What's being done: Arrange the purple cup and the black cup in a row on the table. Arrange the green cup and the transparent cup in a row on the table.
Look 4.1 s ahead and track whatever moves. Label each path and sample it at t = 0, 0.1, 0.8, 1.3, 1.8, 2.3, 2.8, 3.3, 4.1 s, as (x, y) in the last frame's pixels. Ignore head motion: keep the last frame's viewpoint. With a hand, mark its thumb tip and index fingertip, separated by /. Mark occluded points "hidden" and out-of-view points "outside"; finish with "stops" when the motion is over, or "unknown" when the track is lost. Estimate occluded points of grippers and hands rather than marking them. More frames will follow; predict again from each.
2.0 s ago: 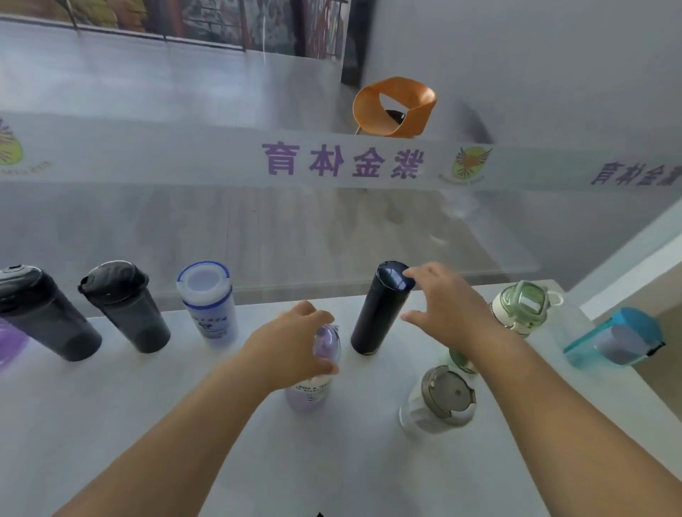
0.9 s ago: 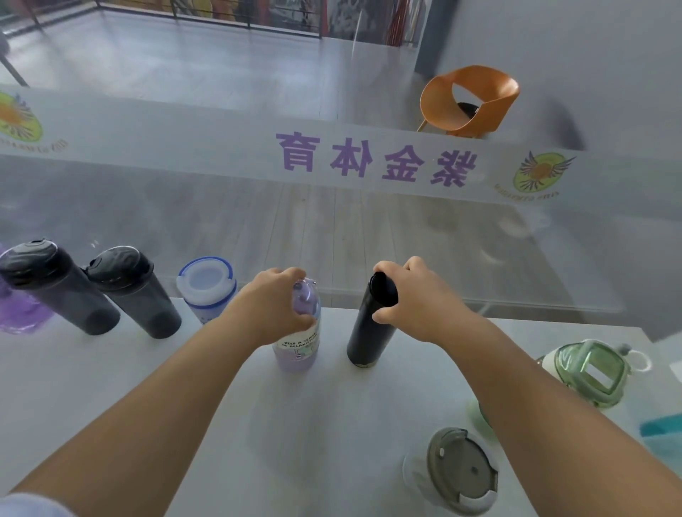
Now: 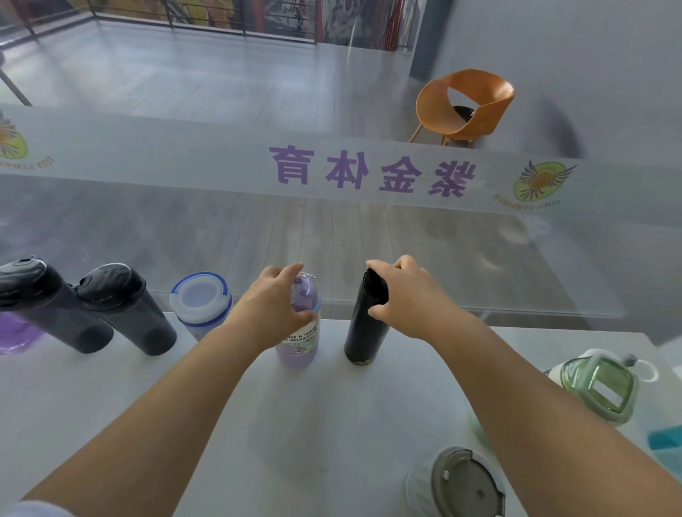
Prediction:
transparent cup with gray lid and white sleeve: (455, 485) (455, 485) (455, 485) (455, 485) (466, 472) (451, 446) (445, 369) (442, 340) (446, 335)
green bottle with flip lid: (578, 392) (578, 392) (578, 392) (578, 392) (573, 429) (557, 421) (550, 384) (527, 337) (524, 334)
left hand: (317, 310)/(303, 261) (316, 312)/(300, 261) (336, 382)/(326, 340) (483, 500)/(464, 428) outside/(502, 453) (501, 498)/(481, 423) (476, 390)/(465, 334) (471, 345)/(459, 303) (482, 337)/(459, 302)
right hand: (371, 302)/(368, 260) (369, 303)/(368, 255) (464, 395)/(467, 340) (614, 467)/(606, 412) (599, 421)/(597, 346) (579, 400)/(570, 357) (586, 379)/(563, 326) (553, 328)/(541, 274) (555, 312)/(541, 262)

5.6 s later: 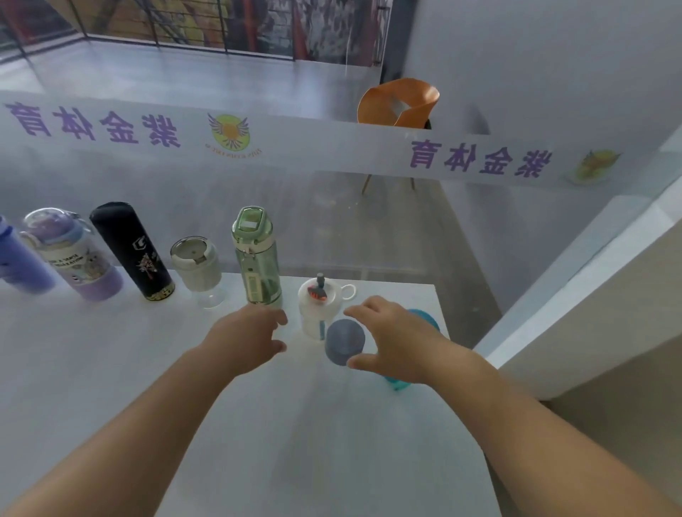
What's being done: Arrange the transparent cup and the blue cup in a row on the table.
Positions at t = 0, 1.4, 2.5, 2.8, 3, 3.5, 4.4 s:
white cup with ring handle: (319, 307) (328, 278) stops
clear bottle with gray-blue cap: (341, 354) (379, 270) (387, 279) stops
teal blue bottle with strap: (413, 343) (413, 343) (413, 343) (413, 343) (406, 340) (431, 316) (433, 287)
left hand: (289, 342)/(287, 317) (334, 288)/(326, 268) (319, 288)/(308, 270) (334, 305)/(321, 292) (349, 313)/(335, 300) (365, 318)/(353, 303) (361, 314)/(349, 300)
right hand: (344, 356)/(340, 306) (379, 261)/(384, 238) (401, 273)/(408, 246) (394, 325)/(398, 292) (398, 339)/(398, 309) (432, 306)/(432, 288) (428, 273)/(431, 251)

